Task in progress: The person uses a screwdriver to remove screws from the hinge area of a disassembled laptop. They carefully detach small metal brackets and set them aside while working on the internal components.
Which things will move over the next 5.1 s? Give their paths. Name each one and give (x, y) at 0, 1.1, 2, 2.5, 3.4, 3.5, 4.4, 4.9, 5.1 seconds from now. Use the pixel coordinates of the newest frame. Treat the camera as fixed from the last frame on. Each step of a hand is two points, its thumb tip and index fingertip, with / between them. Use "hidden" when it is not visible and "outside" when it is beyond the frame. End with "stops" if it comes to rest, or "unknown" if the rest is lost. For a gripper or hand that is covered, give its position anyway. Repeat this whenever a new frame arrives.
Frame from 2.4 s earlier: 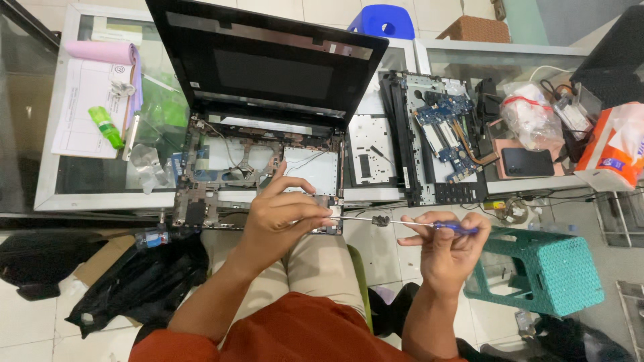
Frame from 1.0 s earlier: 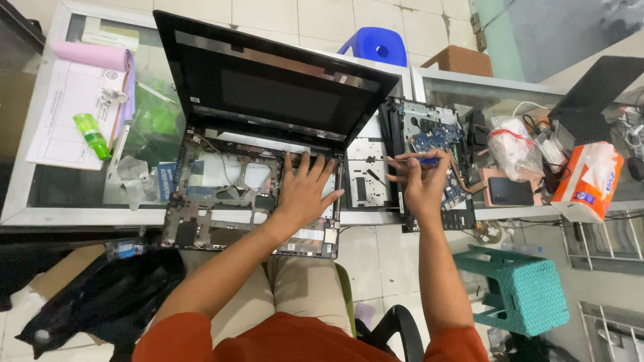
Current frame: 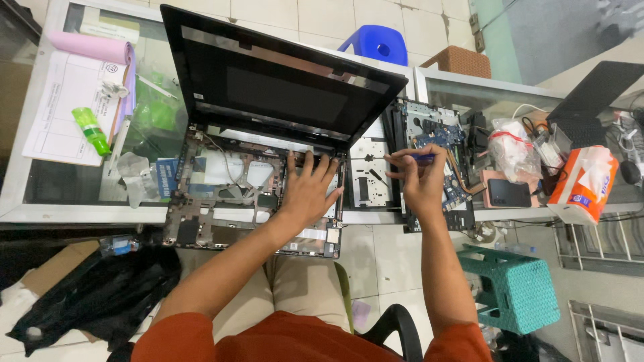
blue-handled screwdriver: (392, 158) (390, 158) (383, 137) (385, 139) (403, 152) (403, 156) (403, 182) (407, 184) (411, 183)
left hand: (342, 188)/(335, 161) (342, 189)/(337, 162) (341, 188)/(339, 162) (340, 188)/(340, 163) (340, 166)/(340, 156) (338, 165)/(338, 161) (346, 180)/(340, 174) (350, 183)/(345, 178) (350, 181)/(345, 176)
right hand: (410, 156)/(419, 151) (407, 156)/(414, 151) (384, 130)/(390, 124) (387, 137)/(392, 131) (425, 145)/(431, 140) (427, 150)/(433, 147) (439, 184)/(444, 182) (443, 185)/(448, 183) (444, 184)/(451, 181)

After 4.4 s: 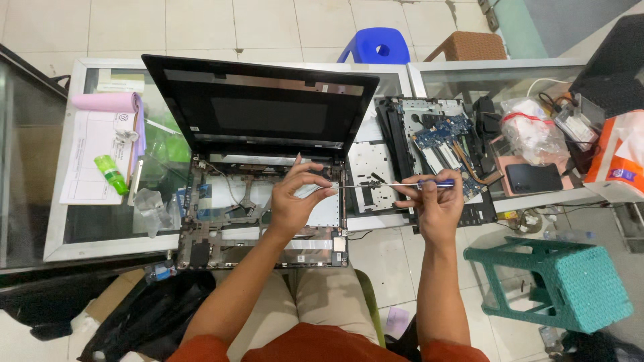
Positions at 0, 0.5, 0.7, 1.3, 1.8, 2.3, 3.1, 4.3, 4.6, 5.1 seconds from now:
blue-handled screwdriver: (394, 185) (397, 187) (400, 186) (395, 156) (401, 181) (403, 189) (410, 202) (430, 228) (435, 239) (458, 281)
left hand: (335, 191)/(328, 186) (338, 194)/(331, 190) (340, 191)/(333, 187) (341, 172)/(339, 166) (327, 180)/(312, 155) (327, 186)/(315, 169) (340, 198)/(329, 188) (346, 231)/(331, 202) (348, 241)/(333, 214) (342, 261)/(337, 238)
right hand: (434, 182)/(440, 179) (436, 183)/(443, 179) (434, 183)/(443, 178) (408, 151)/(416, 144) (443, 181)/(451, 178) (452, 195)/(460, 188) (459, 207)/(467, 199) (489, 234)/(497, 225) (496, 246)/(507, 237) (520, 294)/(534, 290)

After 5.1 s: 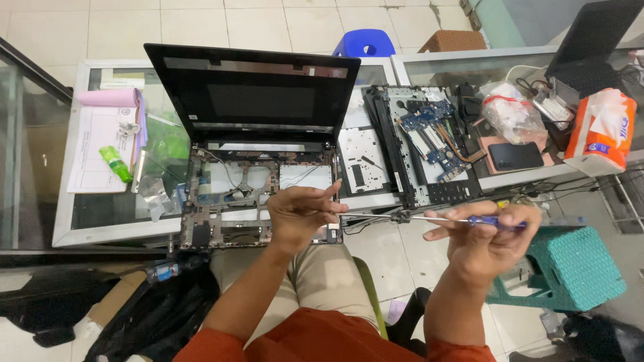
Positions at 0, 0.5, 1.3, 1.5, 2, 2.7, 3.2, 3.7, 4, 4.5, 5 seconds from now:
blue-handled screwdriver: (433, 219) (446, 242) (367, 189) (277, 156) (205, 128) (211, 122) (198, 123) (193, 121) (189, 120) (189, 121) (173, 118)
left hand: (330, 214)/(324, 192) (336, 232)/(330, 218) (280, 198)/(274, 187) (229, 172)/(219, 160) (193, 152)/(180, 134) (197, 156)/(187, 150) (187, 144)/(188, 152) (177, 146)/(191, 157) (180, 145)/(194, 152) (195, 156)/(195, 152) (193, 159)/(194, 150)
right hand: (487, 225)/(500, 221) (506, 256)/(524, 254) (394, 187)/(413, 183) (292, 150)/(306, 143) (209, 120)/(216, 113) (221, 108)/(227, 101) (201, 115)/(206, 108) (195, 112)/(197, 105) (189, 114)/(191, 105) (188, 113)/(188, 105) (169, 113)/(169, 102)

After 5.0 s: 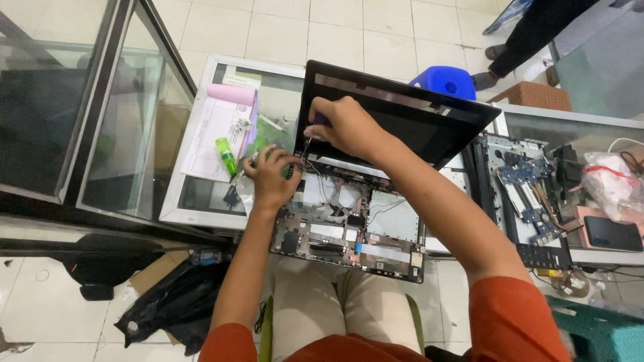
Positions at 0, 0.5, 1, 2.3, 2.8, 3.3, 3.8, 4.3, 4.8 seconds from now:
blue-handled screwdriver: (311, 137) (339, 150) (340, 178) stops
left hand: (295, 170)/(299, 163) (299, 170)/(301, 165) (285, 166)/(293, 155) (307, 177)/(309, 166) (309, 176)/(312, 166) (310, 168)/(309, 169) (295, 158)/(298, 161) (280, 150)/(289, 156) (281, 151)/(290, 157)
right hand: (309, 131)/(312, 121) (350, 149)/(356, 143) (357, 178)/(363, 179) (356, 175)/(362, 173) (359, 174)/(364, 174) (358, 174)/(364, 173) (365, 176)/(372, 177) (368, 179)/(377, 182) (370, 179)/(378, 183)

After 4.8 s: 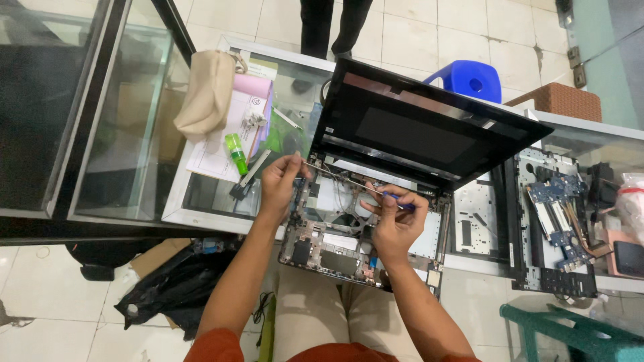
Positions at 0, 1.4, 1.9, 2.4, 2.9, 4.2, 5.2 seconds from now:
blue-handled screwdriver: (360, 186) (400, 222) (467, 296) (509, 354) (527, 360) (505, 344) outside
left hand: (297, 156)/(305, 163) (318, 178)/(323, 182) (402, 295)/(401, 282) (442, 353)/(450, 326) outside/(468, 353) (458, 347)/(448, 336) (403, 325)/(401, 321)
right hand: (395, 197)/(404, 202) (450, 228)/(468, 215) (496, 311)/(523, 316) (531, 361)/outside outside (536, 341)/(559, 342) outside

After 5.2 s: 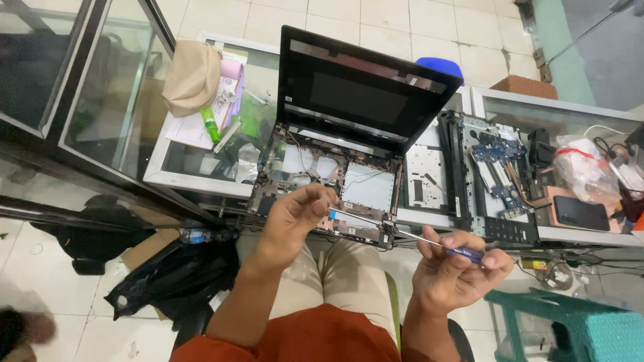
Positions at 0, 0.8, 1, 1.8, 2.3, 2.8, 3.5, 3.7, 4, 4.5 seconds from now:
blue-handled screwdriver: (411, 234) (381, 216) (378, 212) (325, 121) (297, 105) (285, 102) (282, 99) stops
left hand: (323, 204)/(328, 210) (298, 195)/(308, 195) (294, 191)/(304, 194) (279, 128)/(280, 130) (270, 136)/(281, 133) (267, 136)/(277, 128) (286, 99)/(283, 101) (283, 99)/(287, 106) (281, 102)/(283, 106) (287, 103)/(288, 99)
right hand: (462, 254)/(481, 260) (431, 231)/(451, 235) (426, 226)/(447, 229) (341, 114)/(350, 109) (302, 93)/(303, 86) (279, 91)/(284, 81) (262, 87)/(289, 85) (286, 104)/(282, 85) (279, 103)/(281, 80) (279, 97)/(289, 87)

